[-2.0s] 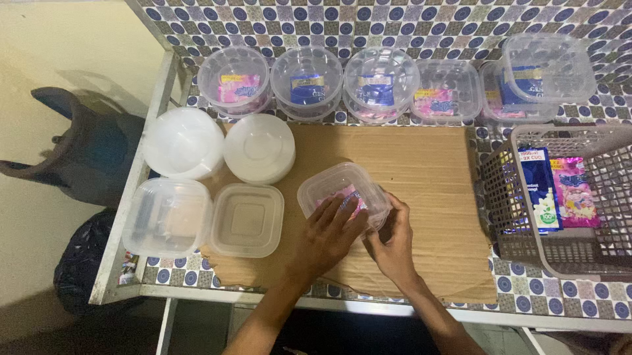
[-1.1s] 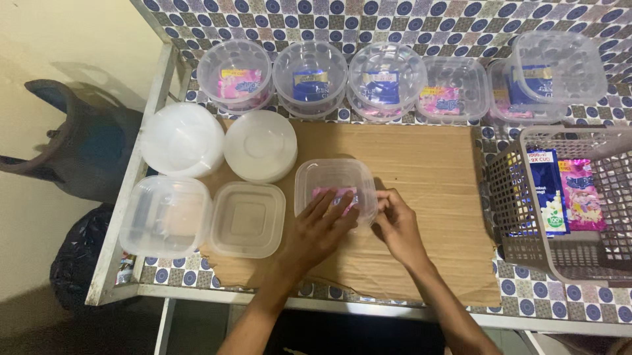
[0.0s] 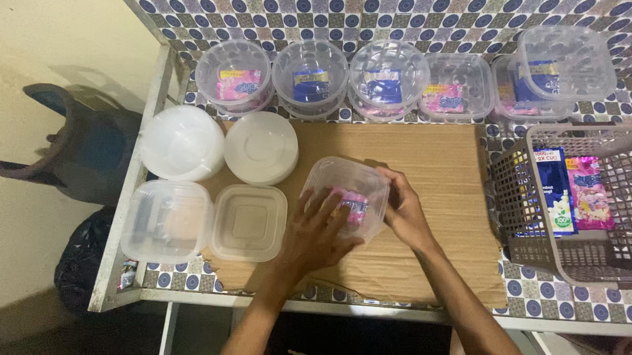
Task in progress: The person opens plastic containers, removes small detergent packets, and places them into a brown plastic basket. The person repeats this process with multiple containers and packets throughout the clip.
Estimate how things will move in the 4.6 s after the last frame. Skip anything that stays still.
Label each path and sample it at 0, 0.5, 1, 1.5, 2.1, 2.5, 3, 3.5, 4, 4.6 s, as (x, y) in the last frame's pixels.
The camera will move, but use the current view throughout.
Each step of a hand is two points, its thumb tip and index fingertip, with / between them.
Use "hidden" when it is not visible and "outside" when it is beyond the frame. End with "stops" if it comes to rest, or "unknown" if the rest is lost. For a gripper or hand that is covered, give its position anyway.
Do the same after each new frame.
clear square plastic container: (346, 201) (348, 195) (353, 198) (357, 205) (388, 202) (385, 197) (392, 206) (394, 200) (390, 192) (386, 189)
clear square plastic lid: (345, 198) (348, 192) (349, 189) (340, 176) (318, 181) stops
pink detergent packet: (346, 206) (343, 196) (349, 198) (358, 207) (385, 206) (383, 202) (386, 211) (385, 207) (386, 202) (399, 204)
left hand: (362, 242)/(349, 201) (366, 240)/(362, 203) (351, 213)/(353, 190) (324, 193)/(326, 171) (308, 200)/(294, 168) (343, 218)/(336, 193) (353, 188)/(349, 174) (386, 245)/(375, 190) (390, 239)/(369, 182) (390, 218)/(392, 212)
right hand: (372, 197)/(377, 174) (362, 219)/(389, 184) (357, 219)/(383, 194) (400, 209)/(393, 201) (434, 213)/(430, 208) (409, 237)/(413, 236) (392, 269)/(405, 289) (397, 224)/(395, 199) (403, 214)/(399, 204) (414, 196)/(420, 170)

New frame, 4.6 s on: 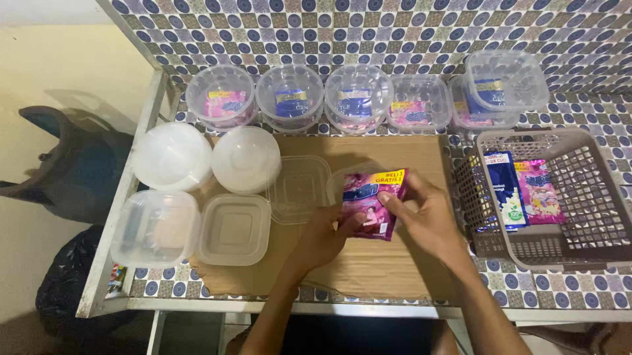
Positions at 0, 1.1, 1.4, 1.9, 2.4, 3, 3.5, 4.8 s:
pink detergent packet: (370, 204) (376, 226) (369, 213) (405, 204) (536, 193) (546, 198) (537, 185) (540, 192)
left hand: (363, 218)/(366, 213) (365, 214)/(363, 228) (363, 217)/(365, 212) (408, 225)/(403, 205) (535, 225)/(523, 198) (544, 227)/(526, 199) (549, 225)/(533, 201) (396, 241)/(411, 232)
right hand: (382, 194)/(387, 172) (382, 233)/(378, 228) (379, 238)/(372, 228) (425, 226)/(439, 202) (544, 217)/(556, 198) (578, 210)/(570, 190) (542, 214)/(540, 184) (435, 231)/(435, 222)

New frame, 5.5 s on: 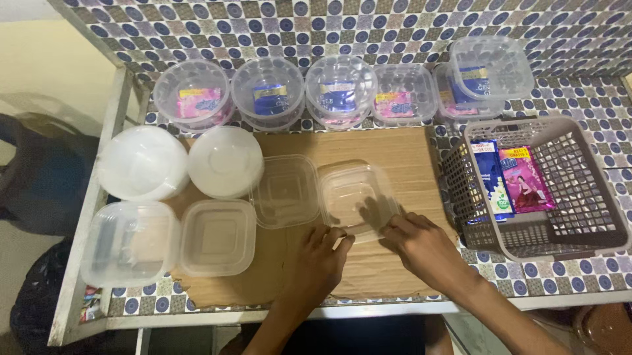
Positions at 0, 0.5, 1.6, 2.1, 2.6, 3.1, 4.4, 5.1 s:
clear square plastic container: (357, 201) (348, 203) (184, 238) (122, 242) (123, 247) (118, 249) stops
clear square plastic lid: (285, 191) (285, 191) (285, 191) (285, 191) (285, 191) (285, 191) (279, 202) (254, 228)
left hand: (338, 252)/(349, 239) (323, 257)/(334, 243) (154, 298)/(153, 279) (90, 312)/(83, 294) (93, 305)/(90, 293) (114, 306)/(106, 279) (267, 251)/(268, 236) (266, 276)/(268, 260)
right hand: (394, 249)/(386, 237) (383, 251)/(378, 240) (232, 270)/(193, 266) (156, 284)/(129, 277) (151, 292)/(120, 285) (164, 293)/(139, 283) (301, 237)/(301, 230) (293, 260)/(289, 247)

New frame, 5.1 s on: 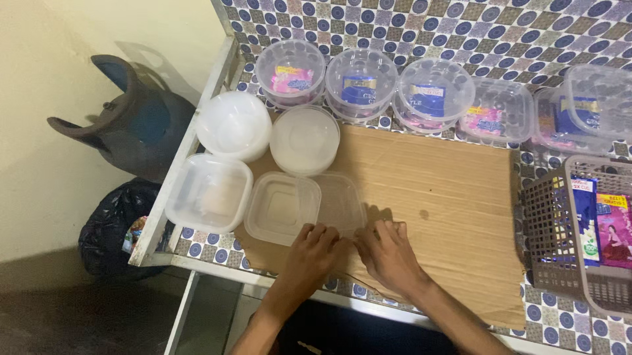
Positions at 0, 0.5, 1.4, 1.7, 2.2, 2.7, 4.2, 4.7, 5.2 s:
clear square plastic lid: (329, 207) (297, 209) (285, 210) stops
lidded square container with blue packet: (600, 103) (600, 103) (600, 103) (600, 103) (600, 103) (600, 103) (606, 103) (605, 99) (526, 134)
left hand: (336, 255)/(342, 241) (292, 259)/(301, 240) (305, 205)/(303, 183) (304, 190)/(297, 163) (309, 190)/(301, 166) (331, 187)/(345, 169) (565, 149)/(570, 116) (564, 155)/(575, 119) (482, 175)/(493, 162)
right hand: (360, 248)/(359, 234) (331, 254)/(332, 242) (332, 205)/(329, 176) (327, 185)/(325, 153) (325, 189)/(326, 156) (363, 180)/(369, 155) (584, 147)/(599, 126) (580, 156)/(596, 124) (504, 190)/(519, 172)

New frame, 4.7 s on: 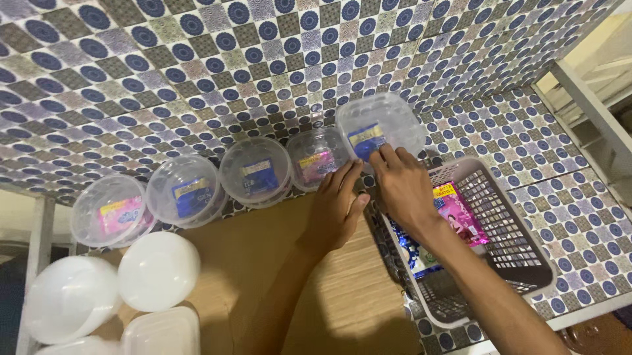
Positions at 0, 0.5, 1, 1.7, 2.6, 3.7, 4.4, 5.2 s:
lidded square container with blue packet: (380, 129) (323, 199) (289, 293) (272, 319) stops
left hand: (365, 196)/(358, 163) (304, 250)/(303, 239) (276, 339)/(279, 324) outside/(283, 352) outside/(297, 343) outside/(294, 337) outside/(292, 340) outside/(290, 354)
right hand: (382, 187)/(376, 160) (325, 258)/(326, 240) (296, 346)/(296, 336) (308, 348)/(306, 325) (310, 343)/(311, 315) (313, 340)/(307, 320) (306, 344)/(306, 325) (313, 334)/(312, 303)

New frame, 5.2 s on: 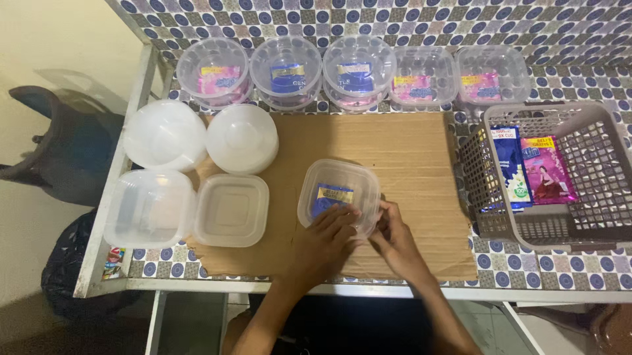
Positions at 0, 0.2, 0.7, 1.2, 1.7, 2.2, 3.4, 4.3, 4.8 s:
lidded square container with blue packet: (339, 198) (333, 197) (327, 196) (327, 197) (321, 199) (320, 197) (320, 201) (313, 197) (313, 196)
left hand: (358, 242)/(355, 230) (359, 242)/(363, 221) (343, 234)/(339, 225) (336, 231)/(332, 227) (337, 237)/(342, 215) (332, 234)/(333, 222) (332, 246)/(323, 219) (328, 226)/(330, 209) (325, 222)/(327, 206)
right hand: (369, 229)/(374, 204) (365, 227)/(368, 203) (352, 228)/(370, 178) (349, 229)/(362, 187) (349, 225)/(356, 208) (351, 223)/(354, 208) (347, 227)/(353, 170) (327, 232)/(348, 184) (330, 229)/(347, 198)

